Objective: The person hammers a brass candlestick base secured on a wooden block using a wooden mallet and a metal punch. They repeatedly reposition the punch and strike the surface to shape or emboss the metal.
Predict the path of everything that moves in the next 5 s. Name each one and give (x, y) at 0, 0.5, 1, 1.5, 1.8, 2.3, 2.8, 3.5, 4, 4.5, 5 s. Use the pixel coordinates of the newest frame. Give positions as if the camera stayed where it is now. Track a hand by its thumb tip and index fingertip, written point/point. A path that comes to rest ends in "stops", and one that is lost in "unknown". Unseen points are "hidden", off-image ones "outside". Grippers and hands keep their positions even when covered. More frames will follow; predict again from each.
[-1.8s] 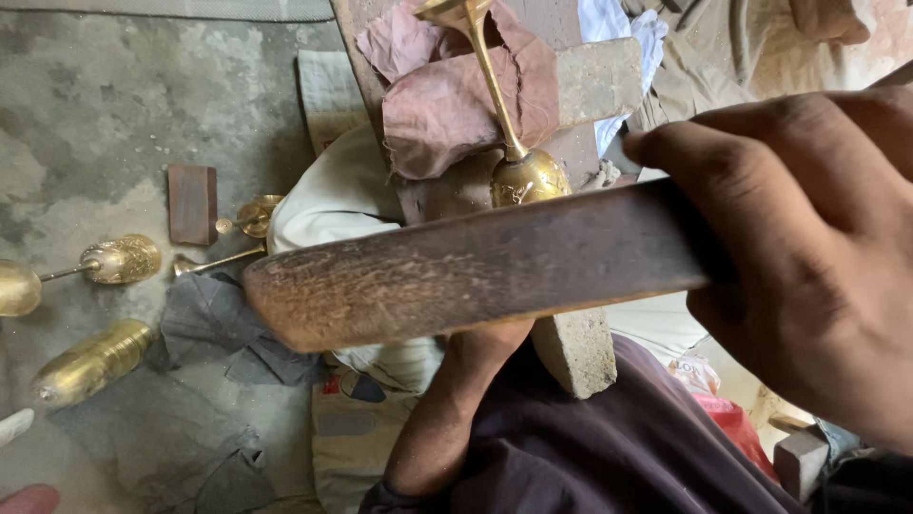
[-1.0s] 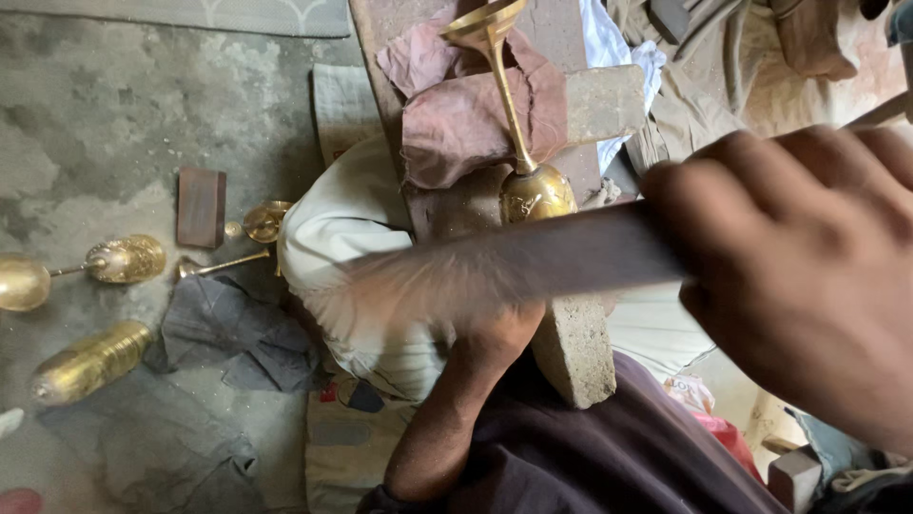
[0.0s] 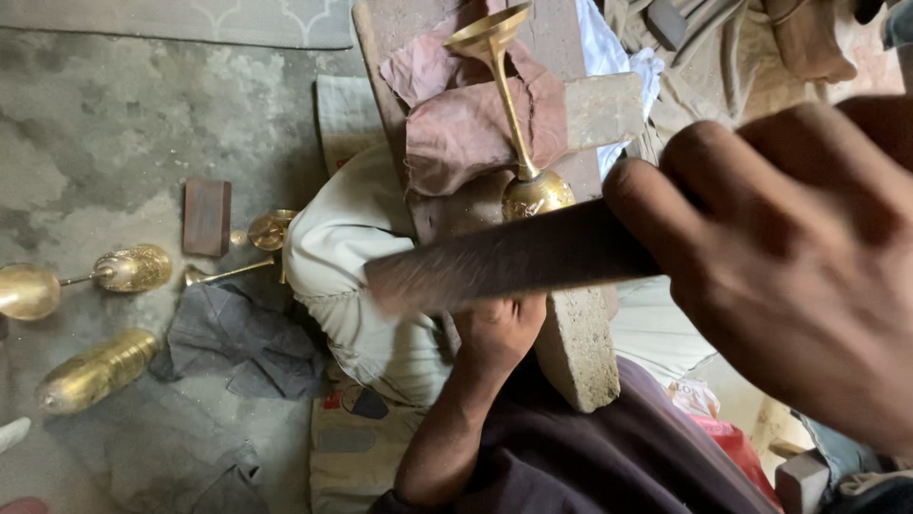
flat wooden mallet stick: (613, 243) (583, 242) (598, 284) (608, 254) (602, 276) (629, 242) (631, 261) (754, 199) (699, 230) stops
small metal punch: hidden hidden hidden hidden hidden hidden hidden (434, 283) (470, 278) (734, 397) (621, 504)
left hand: (544, 268)/(536, 252) (540, 284)/(534, 277) (546, 275)/(540, 253) (546, 275)/(538, 255) (551, 276)/(542, 251) (543, 269)/(531, 251) (541, 267)/(526, 253) (464, 277)/(430, 275) (502, 271)/(472, 266) (763, 435)/(791, 426) (635, 381)/(613, 329)
right hand: (704, 236)/(641, 165) (657, 234)/(611, 161) (640, 272)/(635, 179) (675, 239)/(626, 181) (657, 268)/(630, 187) (683, 232)/(631, 167) (678, 240)/(668, 192) (752, 233)/(788, 203) (669, 260)/(681, 265) (674, 257)/(672, 259) (672, 257)/(671, 255)

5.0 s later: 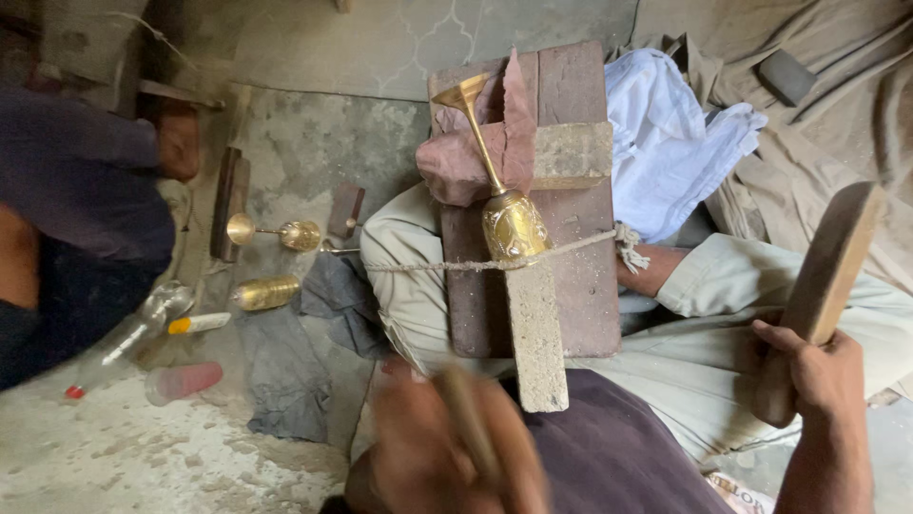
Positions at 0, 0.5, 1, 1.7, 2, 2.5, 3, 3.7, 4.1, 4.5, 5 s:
flat wooden mallet stick: (816, 300) (802, 200) (521, 206) (556, 218) (548, 251) (537, 251) (566, 262) (530, 266) (642, 258) (754, 179) (701, 146)
small metal punch: (471, 425) (469, 242) (483, 245) (503, 249) (511, 251) (502, 247) (488, 254) (507, 262) (508, 236) (509, 200) (534, 209)
left hand: (522, 350)/(513, 305) (496, 248)/(471, 229) (521, 255)/(512, 279) (534, 265)/(523, 270) (538, 269)/(531, 252) (523, 249)/(510, 238) (526, 273)/(508, 252) (527, 261)/(519, 252) (481, 247)/(462, 236) (535, 216)/(517, 197) (551, 218)/(536, 215)
right hand: (768, 327)/(776, 327) (728, 269)/(775, 261) (567, 196)/(514, 128) (576, 213)/(550, 159) (578, 217)/(541, 166) (552, 231)/(520, 184) (605, 251)/(562, 182) (556, 247)/(506, 190) (696, 262)/(680, 175) (750, 199)/(777, 135) (726, 151)/(685, 111)

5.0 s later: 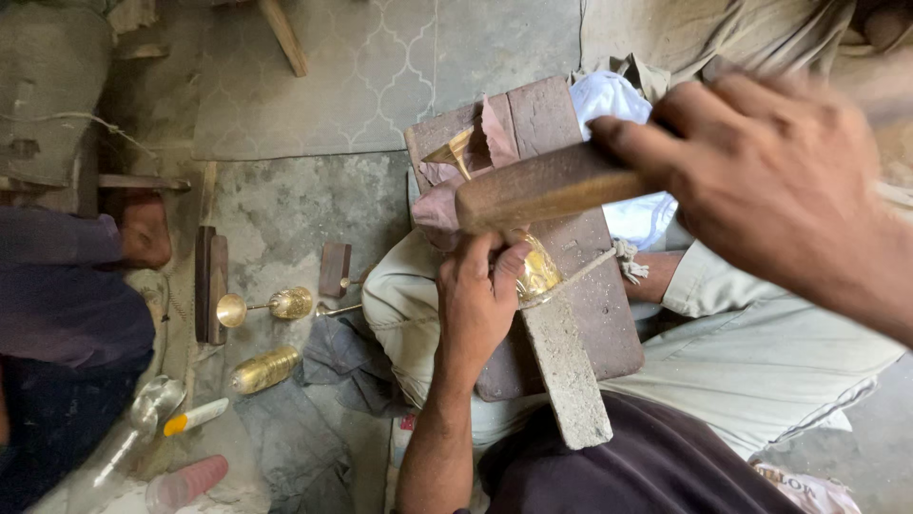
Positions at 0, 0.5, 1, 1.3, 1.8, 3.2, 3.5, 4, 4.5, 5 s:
flat wooden mallet stick: (649, 154) (661, 152) (628, 164) (614, 173) (619, 172) (692, 200) (793, 143) (748, 121) (704, 97) (709, 181)
small metal punch: (511, 236) (509, 233) (494, 238) hidden hidden hidden (465, 233) (526, 207) (536, 201) hidden
left hand: (529, 242)/(514, 241) (530, 246)/(508, 230) (522, 248)/(506, 257) (520, 248)/(511, 246) (523, 256)/(509, 257) (532, 277)/(519, 257) (491, 235)/(474, 229) (545, 218)/(527, 186) (546, 222)/(528, 192) (551, 231)/(544, 201)
right hand: (672, 155)/(628, 126) (683, 165)/(637, 114) (648, 183)/(622, 117) (643, 195)/(609, 127) (655, 194)/(617, 125) (702, 207)/(669, 142) (732, 176)/(782, 103) (707, 166)/(718, 107) (664, 154)/(677, 99) (703, 202)/(682, 144)

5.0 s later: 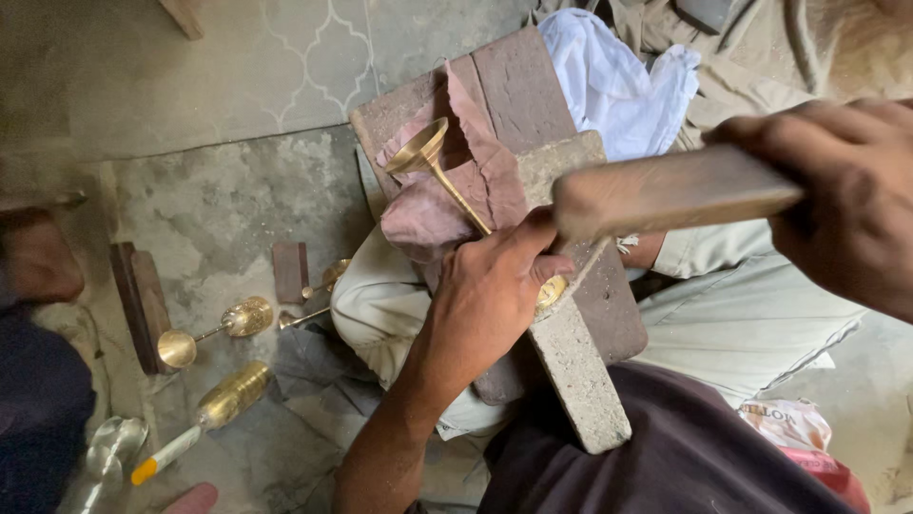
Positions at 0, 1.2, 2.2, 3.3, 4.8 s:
flat wooden mallet stick: (756, 178) (821, 190) (861, 281) (658, 195) (558, 149)
small metal punch: hidden (594, 262) (608, 284) (434, 246) (460, 246)
left hand: (573, 258)/(561, 221) (582, 292)/(585, 246) (567, 291)/(604, 264) (481, 249)/(443, 241) (501, 251)/(468, 252)
right hand: (745, 200)/(725, 133) (739, 239)/(759, 177) (758, 285)/(779, 265) (622, 278)/(644, 232) (599, 129)/(566, 105)

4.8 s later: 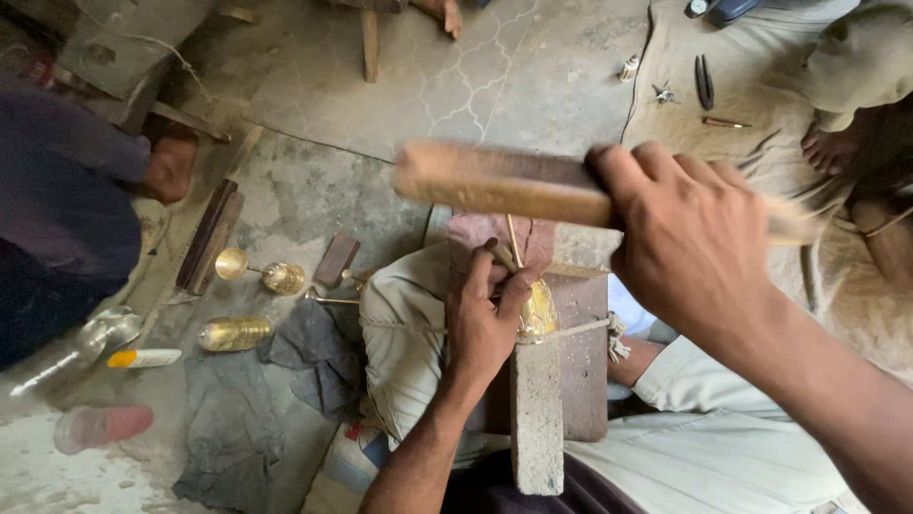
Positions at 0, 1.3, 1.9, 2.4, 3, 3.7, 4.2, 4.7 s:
flat wooden mallet stick: (606, 197) (694, 210) (709, 235) (725, 248) (733, 254) (752, 268) (758, 367) (770, 273)
small metal punch: (505, 258) (525, 261) (543, 270) (544, 265) (553, 263) (564, 260) (509, 220) (583, 228)
left hand: (533, 273)/(507, 268) (547, 273)/(527, 261) (560, 280)/(540, 273) (559, 276)/(543, 264) (565, 279)/(553, 265) (572, 278)/(562, 247) (533, 240)/(514, 233) (585, 256)/(579, 219)
right hand: (635, 192)/(620, 173) (677, 219)/(653, 177) (707, 251)/(695, 207) (722, 259)/(730, 223) (742, 263)/(745, 220) (786, 304)/(775, 253) (650, 356)/(670, 340) (730, 324)/(782, 275)

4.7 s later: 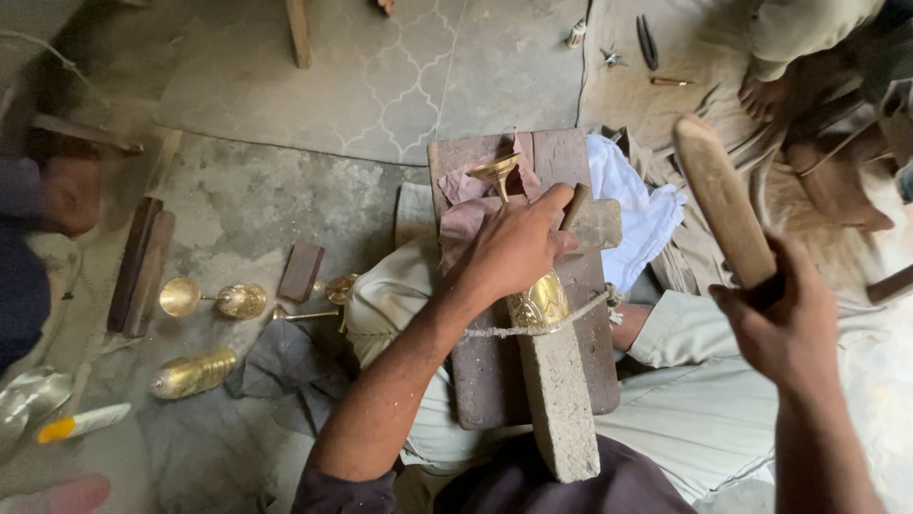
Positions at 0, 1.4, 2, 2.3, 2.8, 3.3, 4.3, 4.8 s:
flat wooden mallet stick: (742, 236) (778, 236) (774, 232) (779, 232) (801, 208) (796, 244) (763, 233) (704, 250)
small metal punch: (572, 211) (596, 219) (586, 221) (591, 219) (581, 223) (575, 223) (544, 247) (534, 247)
left hand: (577, 240)/(567, 203) (590, 247)/(586, 211) (588, 246)/(592, 213) (582, 236)/(589, 207) (585, 250)/(574, 217) (578, 248)/(564, 223) (553, 263)/(549, 232) (553, 275)/(540, 254)
right hand: (711, 286)/(751, 236) (794, 270)/(792, 193) (795, 268)/(799, 187) (806, 265)/(796, 203) (822, 259)/(796, 202) (846, 284)/(809, 220) (779, 260)/(767, 199) (750, 259)/(711, 212)

